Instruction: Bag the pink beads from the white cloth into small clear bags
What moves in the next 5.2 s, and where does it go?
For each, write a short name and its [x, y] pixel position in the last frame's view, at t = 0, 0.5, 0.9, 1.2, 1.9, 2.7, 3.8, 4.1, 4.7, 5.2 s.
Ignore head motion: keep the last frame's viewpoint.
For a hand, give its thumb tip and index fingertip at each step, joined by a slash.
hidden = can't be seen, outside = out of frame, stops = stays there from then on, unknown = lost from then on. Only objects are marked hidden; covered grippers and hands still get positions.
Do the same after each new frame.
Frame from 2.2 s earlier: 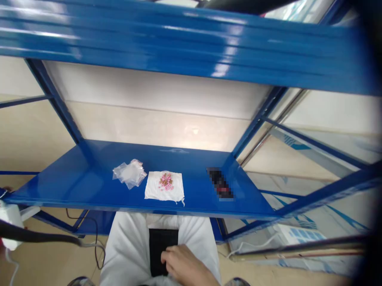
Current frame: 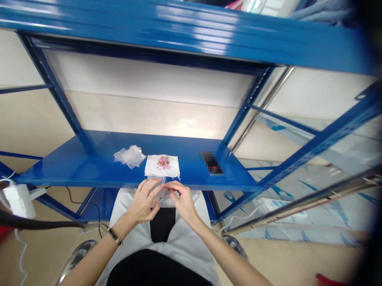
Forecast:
small clear zip bag: [161, 191] [160, 202] [157, 205] hidden hidden hidden [148, 192] [147, 193] [150, 195] [156, 200]
left hand: [156, 200]/[163, 186] [160, 202]/[168, 186] [160, 203]/[167, 194] [160, 206]/[165, 205] [155, 205]/[161, 206] [162, 212]/[165, 212] [160, 192]/[155, 193] [160, 192]/[155, 192] [162, 195]/[157, 195] [165, 202]/[163, 200]
right hand: [170, 190]/[163, 188] [164, 199]/[160, 199] [163, 204]/[158, 205] [161, 210]/[154, 209] [162, 216]/[154, 214] [158, 221]/[155, 220] [171, 163]/[169, 165] [171, 164]/[168, 165] [170, 164]/[169, 166] [160, 195]/[159, 194]

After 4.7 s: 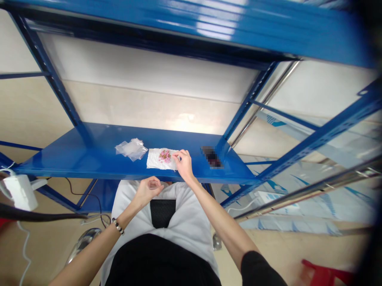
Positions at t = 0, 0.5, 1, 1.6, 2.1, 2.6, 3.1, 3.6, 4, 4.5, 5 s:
small clear zip bag: [153, 186] [159, 191] [157, 189] [158, 190] [160, 192] [158, 196] [156, 195] [156, 197] [158, 202] [157, 199] [156, 198]
left hand: [166, 186]/[160, 187] [167, 193]/[166, 191] [170, 189]/[164, 189] [170, 191]/[165, 192] [168, 193]/[167, 191] [169, 189]/[165, 190] [163, 181]/[159, 184] [164, 184]/[161, 186] [170, 194]/[167, 194] [168, 187]/[164, 189] [167, 187]/[163, 188]
right hand: [173, 157]/[171, 159] [164, 186]/[162, 186] [174, 162]/[172, 163] [171, 159]/[170, 161] [164, 185]/[162, 186] [173, 172]/[171, 173] [172, 156]/[171, 159] [171, 157]/[170, 159] [160, 185]/[161, 187] [169, 161]/[169, 163] [161, 167]/[161, 167]

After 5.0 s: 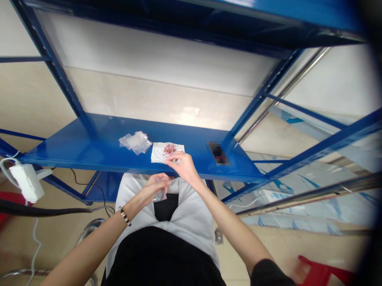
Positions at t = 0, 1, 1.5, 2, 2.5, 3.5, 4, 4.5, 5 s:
small clear zip bag: [160, 193] [160, 193] [160, 196] [162, 197] [163, 195] [163, 194] [163, 196] [164, 197] [168, 184]
left hand: [171, 182]/[167, 183] [173, 184]/[168, 184] [173, 188]/[170, 187] [176, 192]/[174, 190] [177, 192]/[172, 191] [177, 191]/[172, 190] [176, 192]/[174, 191] [175, 190]/[174, 187] [171, 178]/[175, 182]
right hand: [166, 162]/[166, 162] [172, 154]/[171, 156] [165, 178]/[164, 180] [169, 183]/[166, 185] [178, 150]/[176, 152] [172, 166]/[173, 166] [167, 182]/[167, 184] [169, 181]/[168, 187] [176, 175]/[175, 170]

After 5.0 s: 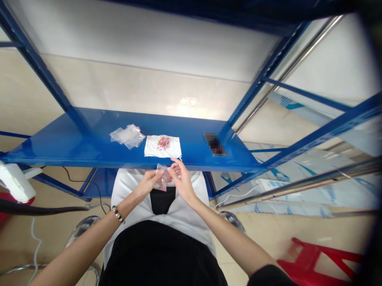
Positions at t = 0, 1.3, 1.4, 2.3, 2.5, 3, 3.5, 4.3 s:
small clear zip bag: [162, 178] [156, 168] [158, 168] [162, 175] [162, 177] [162, 182] [164, 183] [164, 179]
left hand: [165, 171]/[170, 175] [159, 169]/[161, 169] [160, 171]/[162, 170] [158, 166]/[160, 171] [158, 167]/[159, 171] [163, 172]/[164, 175] stops
right hand: [170, 169]/[169, 163] [164, 174]/[164, 179] [167, 170]/[167, 173] [171, 167]/[171, 175] [171, 168]/[171, 176] [166, 172]/[165, 179] [165, 173]/[166, 181] [168, 170]/[169, 174]

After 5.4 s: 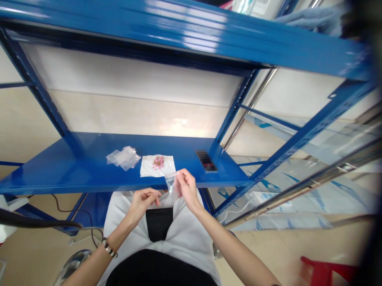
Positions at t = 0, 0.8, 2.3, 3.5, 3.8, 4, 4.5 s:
small clear zip bag: [173, 185] [183, 167] stops
small clear zip bag: hidden hidden [158, 201] [155, 207] [155, 205] [154, 204] [150, 199]
left hand: [159, 192]/[161, 197] [161, 195]/[162, 199] [162, 197]/[170, 199] [159, 203]/[162, 202] [160, 206]/[162, 203] [158, 209]/[160, 209] [159, 212]/[160, 213]
right hand: [178, 172]/[177, 178] [147, 158]/[145, 156] [166, 190]/[164, 190] [161, 207]/[153, 206] [163, 206]/[155, 209] [161, 215]/[154, 216] [158, 222]/[157, 225]

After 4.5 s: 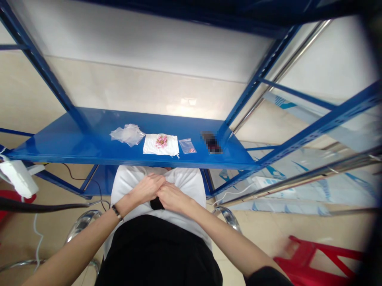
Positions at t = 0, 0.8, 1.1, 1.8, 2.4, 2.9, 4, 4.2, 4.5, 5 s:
small clear zip bag: [152, 173] [145, 165] [149, 171] [150, 170] [151, 172] [152, 174] stops
left hand: [160, 185]/[161, 186] [157, 164]/[151, 166] [160, 166]/[155, 168] [160, 169]/[156, 168] [162, 168]/[158, 171] [164, 172]/[162, 172] [161, 169]/[157, 171] [161, 170]/[160, 171] [160, 167]/[158, 171] [157, 163]/[156, 168]
right hand: [159, 194]/[158, 196] [165, 142]/[167, 143] [166, 143]/[167, 146] [153, 161]/[151, 161] [168, 142]/[168, 145] [156, 165]/[154, 166] [152, 157]/[153, 158] [154, 164]/[154, 168] [171, 145]/[169, 148] [165, 142]/[165, 144]

